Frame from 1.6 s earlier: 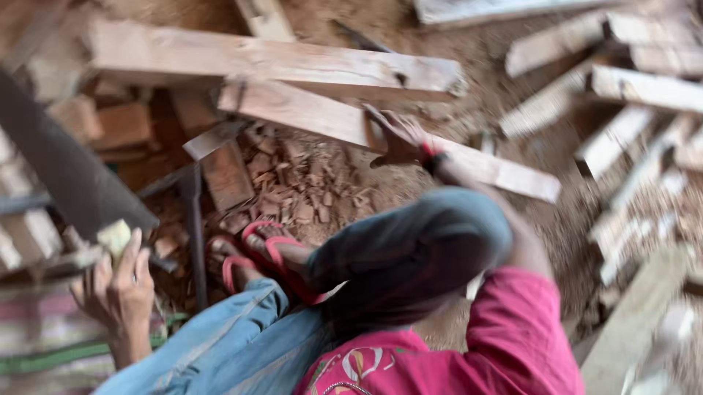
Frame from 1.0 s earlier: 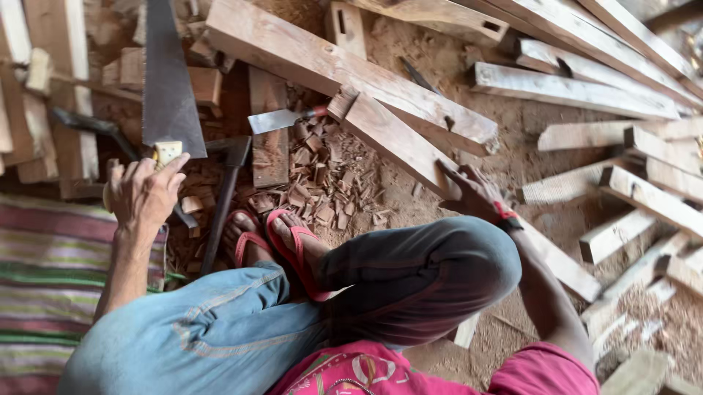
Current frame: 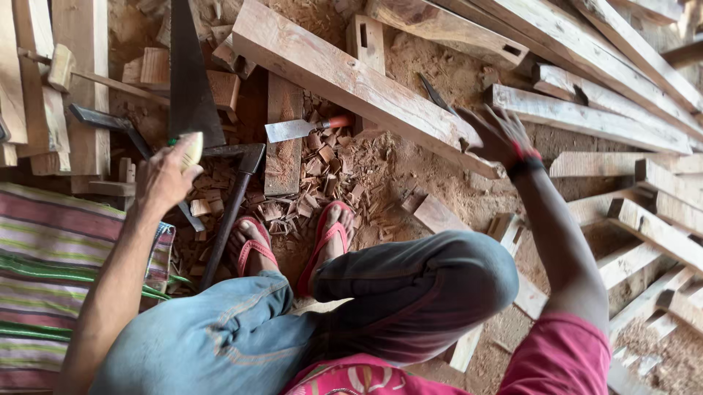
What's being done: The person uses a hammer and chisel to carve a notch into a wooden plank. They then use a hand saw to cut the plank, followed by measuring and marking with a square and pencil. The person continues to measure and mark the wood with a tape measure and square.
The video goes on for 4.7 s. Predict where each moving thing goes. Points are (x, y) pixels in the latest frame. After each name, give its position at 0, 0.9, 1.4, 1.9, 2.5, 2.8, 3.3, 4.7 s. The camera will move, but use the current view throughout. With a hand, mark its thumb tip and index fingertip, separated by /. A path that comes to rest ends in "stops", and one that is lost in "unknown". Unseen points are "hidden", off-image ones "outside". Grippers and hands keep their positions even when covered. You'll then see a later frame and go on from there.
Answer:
hand saw with yellow handle: (192, 99) (172, 80) stops
chisel with orange handle: (308, 127) (319, 123) (322, 166) (318, 158) (317, 170) (309, 168) (316, 185) (316, 191)
long reddish plank: (368, 90) (361, 84) (359, 82) (353, 66) (354, 81) (356, 93) (358, 128) (354, 141)
left hand: (203, 164)/(197, 129) (301, 147)/(305, 124) (310, 184)/(316, 159) (294, 181)/(309, 160) (295, 185)/(303, 165) (293, 184)/(294, 161) (288, 192)/(293, 184) (280, 171)/(281, 158)
right hand: (465, 156)/(456, 109) (375, 124)/(379, 59) (370, 113)/(381, 55) (353, 97)/(345, 40) (357, 106)/(347, 60) (353, 121)/(342, 72) (361, 154)/(349, 104) (367, 49)/(389, 39)

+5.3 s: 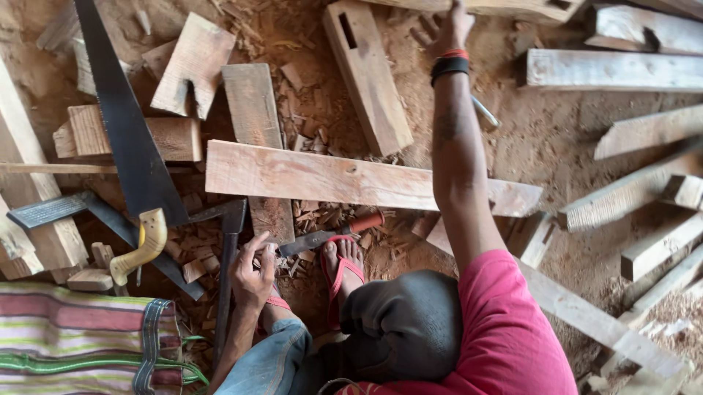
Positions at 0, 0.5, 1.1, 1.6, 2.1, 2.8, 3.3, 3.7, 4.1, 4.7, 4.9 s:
long reddish plank: (371, 183) (371, 183) (371, 183) (371, 183) (371, 183) (345, 206) (336, 206) (342, 199) (356, 198) (339, 148) (337, 148)
curved pale wooden block with mortise: (483, 7) outside (454, 83) (336, 149) (320, 172) (330, 169) (324, 170) (318, 163) (314, 163) (259, 123) (260, 119)
left hand: (267, 247)/(264, 233) (253, 221)/(245, 204) (239, 275)/(226, 259) (229, 289)/(215, 274) (214, 216)/(188, 186) (218, 197)/(213, 181) (229, 187)/(216, 168) (218, 158)/(201, 130) (205, 160)/(199, 126) (138, 148)/(131, 121) (145, 136)/(133, 110)
right hand: outside outside (438, 60)/outside (363, 178)/(350, 135) (444, 142)/(454, 122) (455, 181)/(448, 176) (538, 197)/(547, 192) (525, 191)/(549, 203) (529, 186)/(555, 210) (526, 66)/(584, 87) (519, 69)/(578, 84)

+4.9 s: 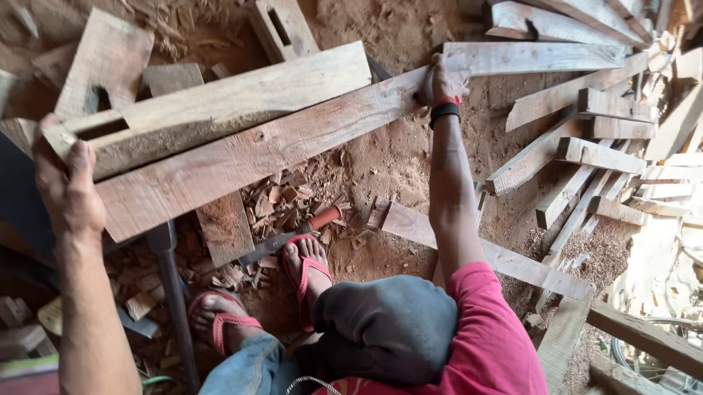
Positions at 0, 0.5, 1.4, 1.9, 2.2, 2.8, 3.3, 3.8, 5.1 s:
long reddish plank: (280, 143) (311, 134) stops
curved pale wooden block with mortise: (211, 110) (238, 101) (235, 74) (243, 104) (248, 106) (253, 115) (253, 73) (254, 102) (260, 103)
left hand: (83, 135)/(59, 110) (77, 133)/(67, 108) (88, 107)/(65, 91) (108, 157)/(90, 160) (119, 162)/(94, 160) (103, 219)/(38, 201) outside (194, 302)/(187, 296) (89, 310)/(73, 292)
right hand: (437, 50)/(483, 60) (278, 93)/(276, 53) (295, 105)/(268, 42) (297, 137)/(273, 76) (303, 144)/(278, 86) (306, 139)/(287, 84) (304, 134)/(282, 80) (308, 148)/(291, 93) (309, 141)/(291, 83)

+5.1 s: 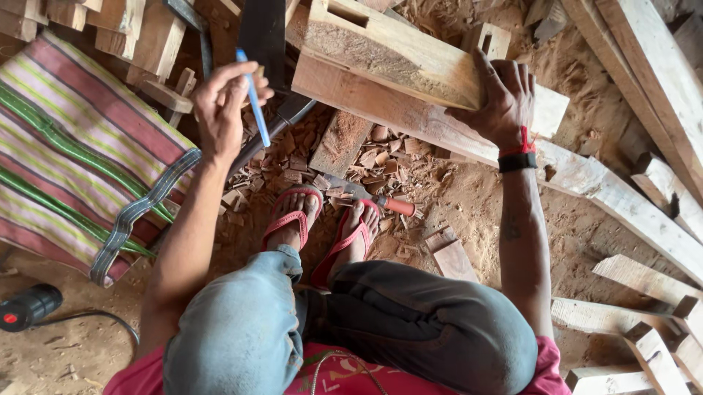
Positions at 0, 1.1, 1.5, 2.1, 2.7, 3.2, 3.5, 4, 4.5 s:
curved pale wooden block with mortise: (431, 68) (423, 55) (425, 56) (428, 62) stops
blue pen: (254, 99) (292, 54) (263, 66) (278, 75) (279, 73) (280, 72) (278, 72) (308, 87) (308, 85)
left hand: (243, 79)/(245, 61) (310, 63)/(300, 50) (255, 59)/(268, 41) (299, 62)/(297, 57) (301, 61)/(298, 54) (301, 60)/(298, 56) (301, 59)/(298, 55) (333, 75)/(332, 68) (332, 76)/(331, 70)

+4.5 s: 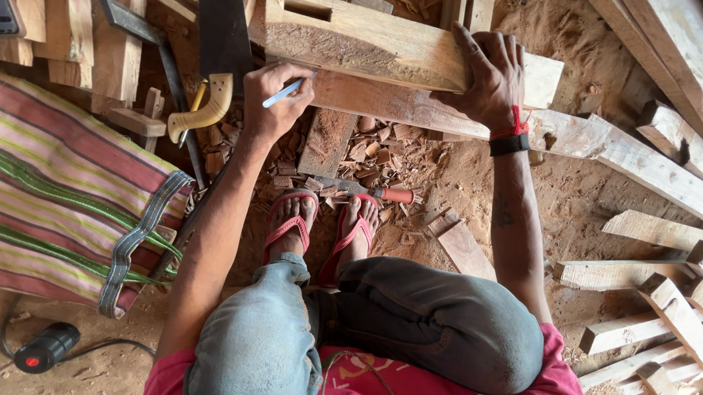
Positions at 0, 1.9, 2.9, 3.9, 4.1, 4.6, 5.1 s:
curved pale wooden block with mortise: (409, 49) (400, 55) (406, 61) (397, 56) (397, 46) (384, 21) (384, 21)
blue pen: (285, 92) (587, 102) (558, 125) (578, 156) (574, 161) (512, 123) (291, 119)
left hand: (308, 78)/(306, 72) (370, 83)/(379, 20) (363, 80)/(383, 23) (349, 94)/(386, 14) (359, 84)/(394, 9) (349, 70)/(354, 62) (297, 136)/(304, 136)
right hand: (432, 100)/(463, 28) (591, 109)/(595, 103) (555, 115)/(564, 107) (571, 144)/(578, 137) (569, 155)/(571, 147) (512, 122)/(505, 105) (404, 140)/(445, 76)

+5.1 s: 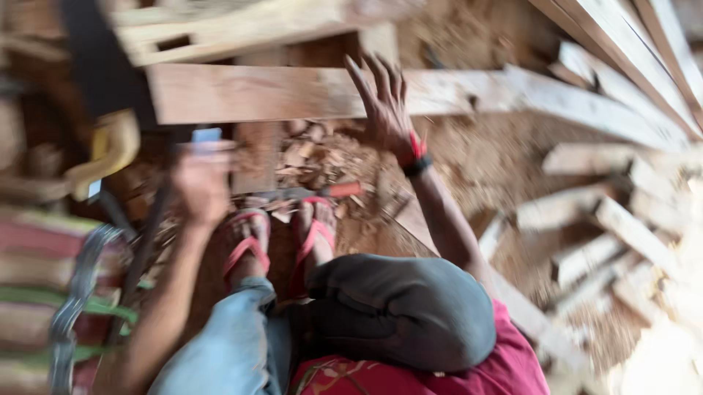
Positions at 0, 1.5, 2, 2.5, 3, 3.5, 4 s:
long reddish plank: (335, 93) (353, 87) (354, 88) (354, 88) (354, 90) (363, 121) (350, 87)
curved pale wooden block with mortise: (269, 24) (269, 24) (269, 24) outside outside stops
blue pen: (207, 138) outside outside (24, 207) outside outside outside
metal try square: hidden hidden outside (108, 95) (108, 97) (52, 131) (130, 109)
left hand: (218, 154)/(226, 151) outside outside (4, 131)/outside outside outside (49, 171)/(42, 169)
right hand: (331, 132)/(350, 61) (342, 124)/(349, 57) (304, 72)/(298, 38) (297, 6)/outside (316, 116)/(311, 59) (324, 139)/(322, 118) (318, 113)/(309, 55)

